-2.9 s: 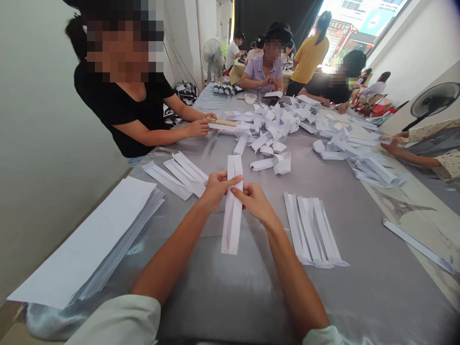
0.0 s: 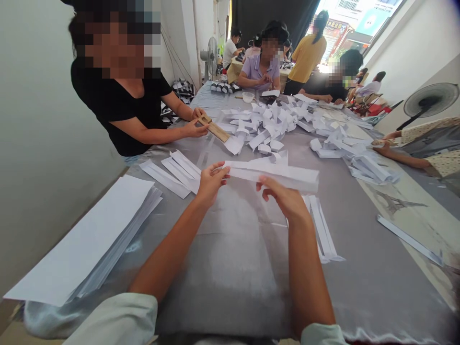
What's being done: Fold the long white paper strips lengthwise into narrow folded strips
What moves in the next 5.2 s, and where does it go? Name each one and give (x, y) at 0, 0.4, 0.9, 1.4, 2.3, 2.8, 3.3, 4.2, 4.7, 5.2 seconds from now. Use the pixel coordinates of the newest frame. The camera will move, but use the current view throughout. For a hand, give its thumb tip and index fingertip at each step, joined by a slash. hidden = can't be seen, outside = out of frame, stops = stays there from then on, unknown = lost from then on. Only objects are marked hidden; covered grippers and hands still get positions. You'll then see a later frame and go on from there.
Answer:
white paper strip: (272, 175) (231, 218) (246, 229) (234, 224) (236, 222) (233, 222) (230, 221) (260, 174) (243, 163) (232, 164)
left hand: (233, 166)/(227, 163) (239, 172)/(235, 167) (247, 178)/(247, 173) (247, 174)/(248, 174) (251, 174)/(249, 171) (250, 172)/(251, 175) (256, 187)/(253, 193) (236, 171)/(225, 181) (197, 144)/(204, 159) (235, 171)/(226, 191)
right hand: (262, 180)/(262, 173) (250, 181)/(243, 183) (252, 179)/(252, 176) (250, 175)/(251, 182) (253, 174)/(254, 172) (250, 177)/(253, 179) (250, 183)/(253, 189) (294, 169)/(296, 172) (262, 175)/(270, 177) unknown

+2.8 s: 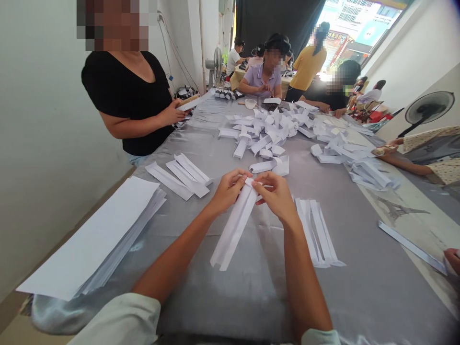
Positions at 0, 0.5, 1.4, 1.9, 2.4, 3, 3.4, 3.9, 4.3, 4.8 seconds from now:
white paper strip: (235, 224) (232, 224) (260, 178) (242, 168) (238, 171) (230, 177) stops
white paper strip: (93, 236) (93, 236) (93, 236) (93, 236) (93, 236) (87, 246) (214, 212) (248, 210) (251, 211) (249, 217)
left hand: (252, 175)/(253, 179) (258, 189)/(254, 195) (239, 174)/(228, 184) (203, 148)/(209, 163) (238, 174)/(229, 192) (246, 194)/(228, 211) (217, 163)/(216, 179) (250, 193)/(246, 193) (255, 197)/(250, 189) (263, 193)/(252, 202)
right hand: (252, 180)/(254, 182) (252, 186)/(255, 192) (294, 173)/(296, 176) (263, 179)/(272, 180) unknown

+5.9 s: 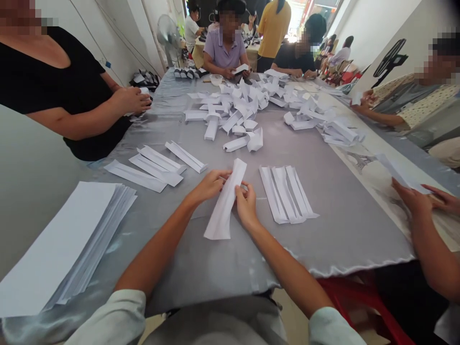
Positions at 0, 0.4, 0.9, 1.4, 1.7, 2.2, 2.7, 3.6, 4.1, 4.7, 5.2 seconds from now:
white paper strip: (226, 199) (226, 201) (218, 172) (211, 165) (202, 165) (200, 173) (213, 171) (231, 168) (235, 193) (236, 179) (276, 201)
left hand: (228, 182)/(238, 177) (234, 184)/(230, 191) (210, 160)/(211, 162) (201, 156)/(199, 158) (189, 147)/(200, 158) (209, 157)/(206, 156) (221, 162)/(220, 159) (226, 203)/(230, 196) (215, 225)/(236, 209) (224, 201)/(227, 191) (234, 217)/(245, 209)
right hand: (236, 184)/(238, 182) (236, 185)/(236, 184) (230, 193)/(231, 182) (232, 190)/(235, 183) (230, 193)/(228, 190) (219, 209)/(209, 205) (216, 202)/(228, 184) (224, 193)/(224, 197) (232, 188)/(232, 196) (257, 178)/(268, 168) (229, 216)/(218, 210)

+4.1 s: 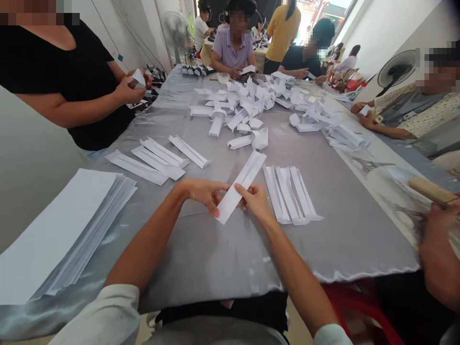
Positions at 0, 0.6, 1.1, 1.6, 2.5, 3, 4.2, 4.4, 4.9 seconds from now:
white paper strip: (240, 187) (241, 173) (282, 199) stops
white paper strip: (55, 233) (55, 233) (55, 233) (55, 233) (26, 245) (135, 228) (218, 222) (223, 223) (214, 222)
left hand: (217, 220)/(239, 205) (227, 197)/(230, 187) (236, 214)/(248, 206) (216, 214)/(221, 209) (83, 214)/(89, 187) (139, 204)/(123, 179) (210, 196)/(215, 195) (212, 198)/(215, 195) (207, 194)/(214, 194)
right hand: (236, 183)/(235, 192) (262, 175)/(274, 165) (232, 212)/(222, 204) (222, 225)/(208, 226) (230, 201)/(234, 191) (259, 189)/(269, 180) (217, 200)/(222, 190) (219, 199)/(222, 190) (214, 205)/(213, 192)

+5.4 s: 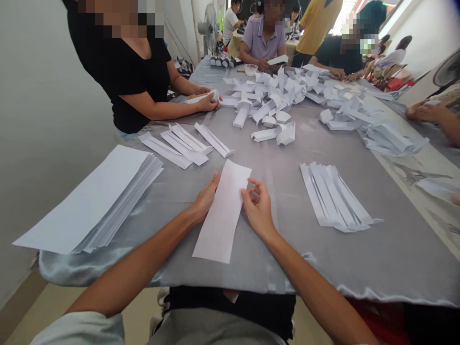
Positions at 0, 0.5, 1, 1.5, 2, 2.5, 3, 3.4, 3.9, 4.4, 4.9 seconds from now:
white paper strip: (224, 211) (225, 222) (239, 236) (233, 214) (236, 218) (226, 213) (222, 206) (206, 195) (206, 193) (219, 176) (225, 214)
left hand: (223, 172)/(234, 184) (236, 183)/(241, 188) (241, 194)/(244, 188) (231, 182)/(229, 177) (228, 179)/(228, 184) (223, 175)/(213, 166) unknown
right hand: (243, 190)/(248, 181) (249, 185)/(246, 184) (245, 187)/(238, 193) (235, 196)/(230, 190) (233, 200)/(228, 187) (229, 200)/(226, 190) (225, 208)/(228, 200) (222, 212)/(223, 215) (223, 213)/(226, 202) (252, 185)/(252, 183) (263, 219)/(258, 224)

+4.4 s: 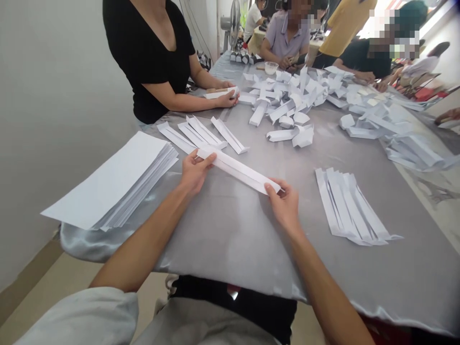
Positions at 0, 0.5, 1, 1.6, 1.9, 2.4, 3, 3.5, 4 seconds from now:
white paper strip: (238, 170) (237, 207) (231, 219) (237, 221) (235, 221) (234, 220) (234, 220) (245, 291) (230, 273)
left hand: (216, 154)/(211, 150) (207, 201)/(213, 199) (217, 222)/(225, 219) (216, 222)/(223, 211) (205, 218)/(208, 206) (201, 231)/(219, 221) (184, 228)/(198, 215) (226, 234)/(236, 217) (236, 229)/(238, 214)
right hand: (266, 183)/(264, 181) (275, 219)/(268, 222) (260, 229)/(256, 227) (271, 237)/(268, 220) (277, 237)/(273, 220) (245, 245)/(229, 226) (283, 247)/(269, 234) (236, 244)/(232, 218) (247, 236)/(247, 217)

